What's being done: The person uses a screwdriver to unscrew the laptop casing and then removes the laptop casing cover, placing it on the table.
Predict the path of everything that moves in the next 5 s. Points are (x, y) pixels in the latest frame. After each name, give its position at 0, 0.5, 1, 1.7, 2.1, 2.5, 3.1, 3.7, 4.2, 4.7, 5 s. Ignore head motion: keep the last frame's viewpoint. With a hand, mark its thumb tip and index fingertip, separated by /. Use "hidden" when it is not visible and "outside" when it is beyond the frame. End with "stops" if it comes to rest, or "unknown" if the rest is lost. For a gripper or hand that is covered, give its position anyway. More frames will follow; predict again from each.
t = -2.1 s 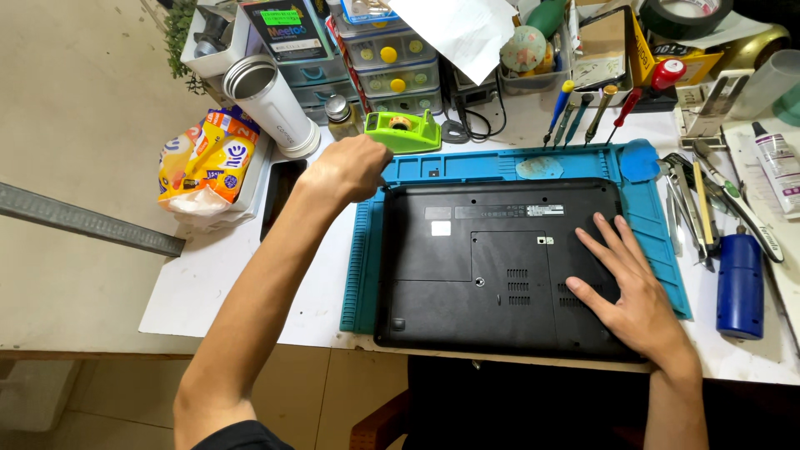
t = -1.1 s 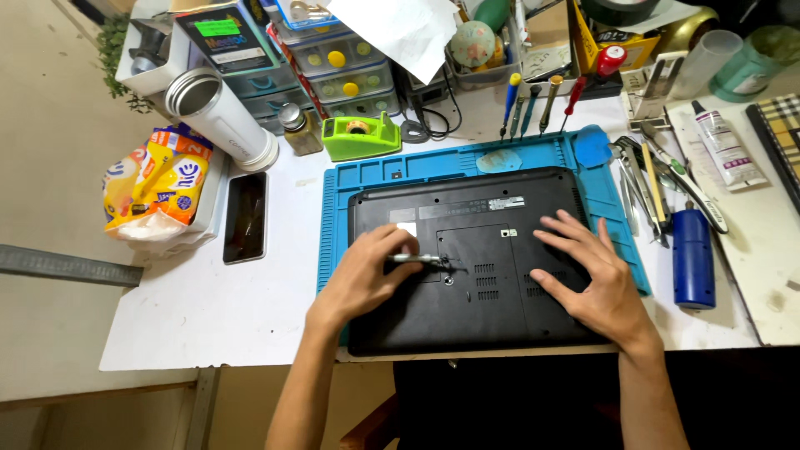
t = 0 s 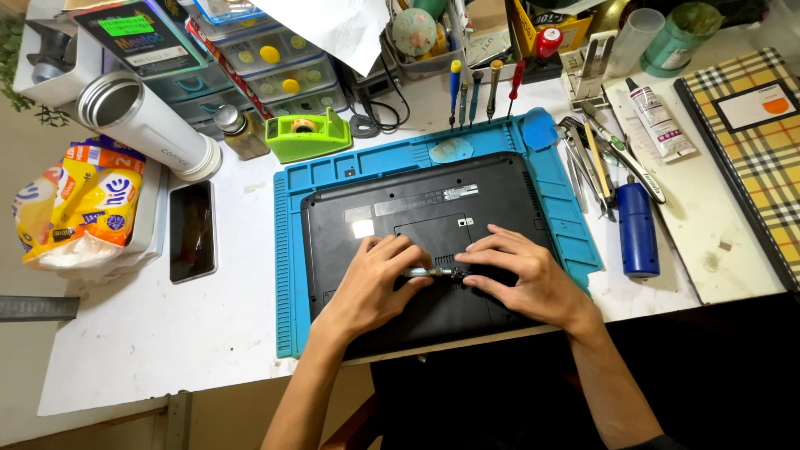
silver screwdriver: (421, 271) (418, 258) (482, 143) hidden hidden hidden hidden hidden hidden hidden hidden
left hand: (429, 281)/(425, 271) (420, 263)/(420, 256) (488, 143)/(482, 142) (515, 126)/(528, 127) (512, 123)/(530, 124) (515, 126)/(532, 126) (511, 124)/(520, 125) (514, 128)/(519, 120) (517, 139)/(516, 125) (531, 136)/(522, 122) (521, 138)/(528, 121)
right hand: (465, 276)/(463, 265) (495, 248)/(534, 189) (499, 251)/(530, 192) (505, 250)/(538, 198) stops

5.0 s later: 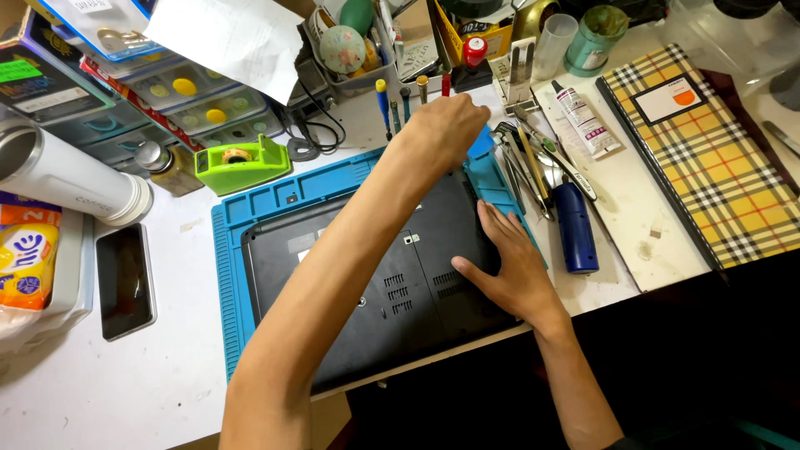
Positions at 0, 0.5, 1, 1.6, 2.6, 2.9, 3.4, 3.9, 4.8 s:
silver screwdriver: hidden hidden hidden hidden (408, 246) (417, 252) (427, 252) (426, 244) (431, 240)
left hand: (458, 147)/(463, 130) (455, 138)/(458, 134) (466, 140)/(453, 134) (448, 139)/(454, 136) (414, 256)/(410, 244) (422, 262)/(418, 249) (438, 264)/(430, 253) (425, 248)/(423, 244) (430, 243)/(428, 237)
right hand: (454, 261)/(480, 203) (456, 266)/(495, 190) (454, 268)/(489, 190) (453, 264)/(481, 193) (453, 261)/(449, 246) (453, 263)/(456, 256) (462, 258)/(456, 244) (485, 278)/(470, 243) (519, 322)/(489, 274)

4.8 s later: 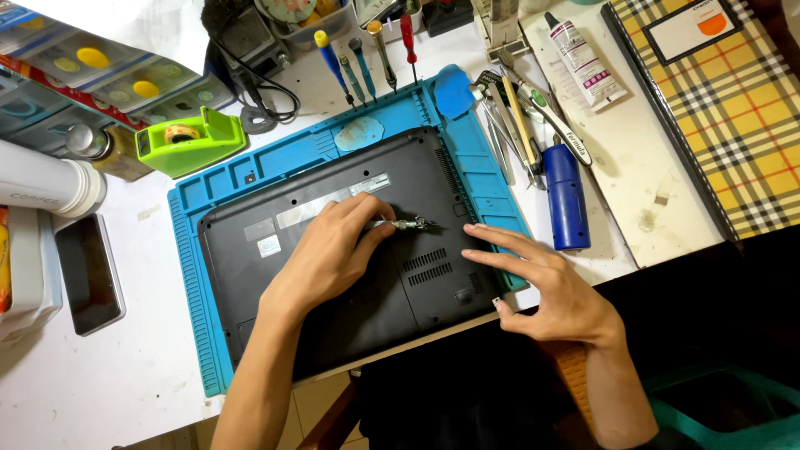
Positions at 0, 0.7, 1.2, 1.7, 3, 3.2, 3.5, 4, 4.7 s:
silver screwdriver: (395, 224) (393, 224) (270, 281) (197, 373) hidden hidden hidden hidden hidden
left hand: (393, 228)/(392, 220) (394, 229)/(391, 222) (267, 288)/(269, 283) (197, 379)/(203, 371) (178, 353)/(198, 355) (185, 339)/(202, 353) (188, 321)/(199, 344) (232, 327)/(203, 303) (173, 332)/(193, 348)
right hand: (498, 307)/(463, 258) (478, 313)/(460, 263) (447, 318)/(432, 258) (361, 366)/(323, 295) (352, 371)/(307, 314) stops

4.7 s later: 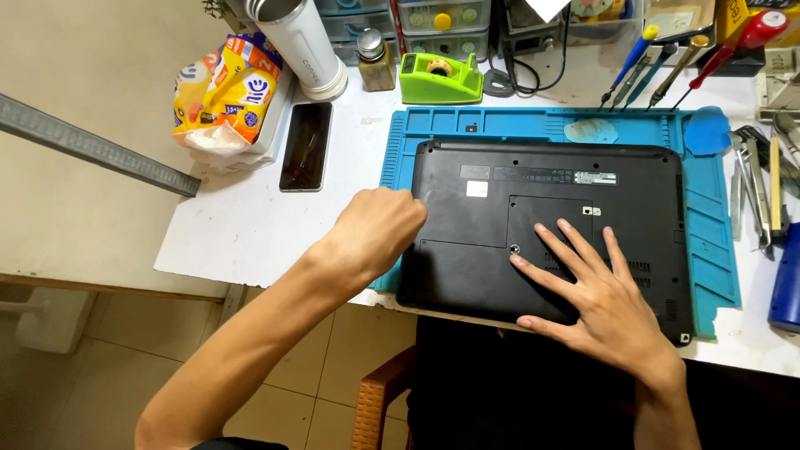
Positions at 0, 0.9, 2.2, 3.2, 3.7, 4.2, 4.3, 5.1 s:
silver screwdriver: hidden hidden hidden (395, 237) (374, 249) (400, 240) (403, 240) (397, 234)
left hand: (378, 219)/(389, 239) (369, 224)/(386, 242) (378, 232)/(399, 226) (397, 241)/(379, 240) (378, 253)/(372, 254) (359, 236)/(378, 248) (374, 237)/(387, 249) (380, 236)/(408, 234)
right hand: (521, 324)/(513, 257) (523, 325)/(515, 256) (524, 325)/(517, 256) (527, 316)/(524, 255) (533, 308)/(525, 256) stops

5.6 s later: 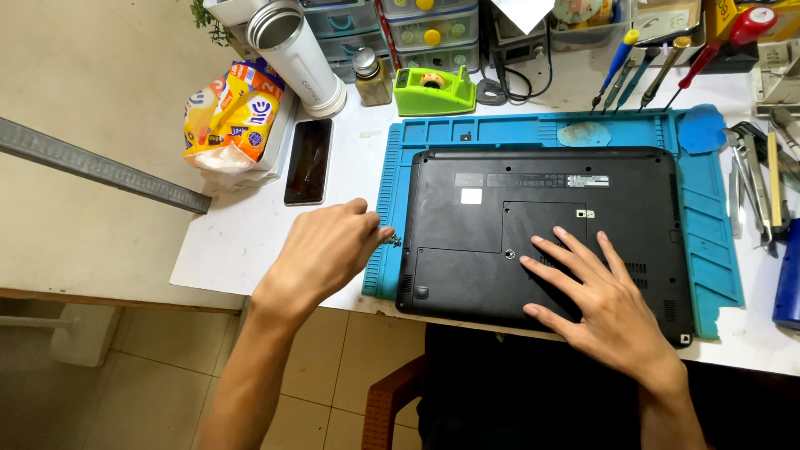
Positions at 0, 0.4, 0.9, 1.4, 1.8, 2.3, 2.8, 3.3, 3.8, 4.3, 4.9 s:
silver screwdriver: (388, 239) (384, 252) (386, 257) (384, 250) (369, 247) (398, 244) (387, 249) (397, 248) (395, 241) (393, 234) (385, 258)
left hand: (392, 232)/(363, 244) (382, 253)/(365, 258) (381, 251)/(375, 267) (377, 245)/(374, 260) (362, 243)/(357, 257) (396, 241)/(377, 246) (388, 247)/(367, 249) (396, 249)/(378, 247) (361, 250)/(397, 241) (391, 232)/(363, 240) (385, 265)/(379, 265)

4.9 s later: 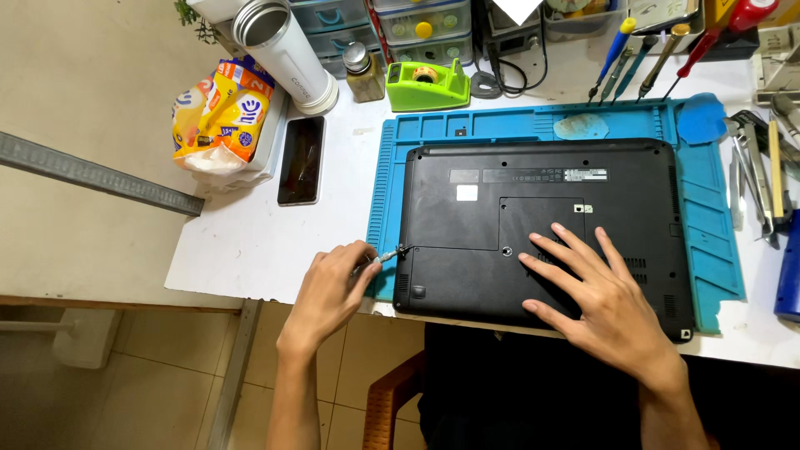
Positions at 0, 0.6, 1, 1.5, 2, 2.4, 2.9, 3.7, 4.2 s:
silver screwdriver: (380, 259) (421, 272) (472, 282) (472, 287) (464, 294) (386, 258) (390, 248) (402, 247) (404, 247)
left hand: (379, 266)/(374, 266) (415, 276)/(417, 279) (464, 279)/(464, 287) (470, 291)/(473, 285) (465, 298)/(463, 292) (383, 264)/(382, 254) (386, 247)/(371, 251) (381, 243)/(382, 252) (374, 243)/(383, 253)
right hand: (528, 307)/(519, 256) (516, 297)/(515, 257) (505, 288)/(500, 293) (507, 279)/(498, 282) (492, 309)/(483, 288) (509, 307)/(505, 246) (509, 305)/(525, 228) stops

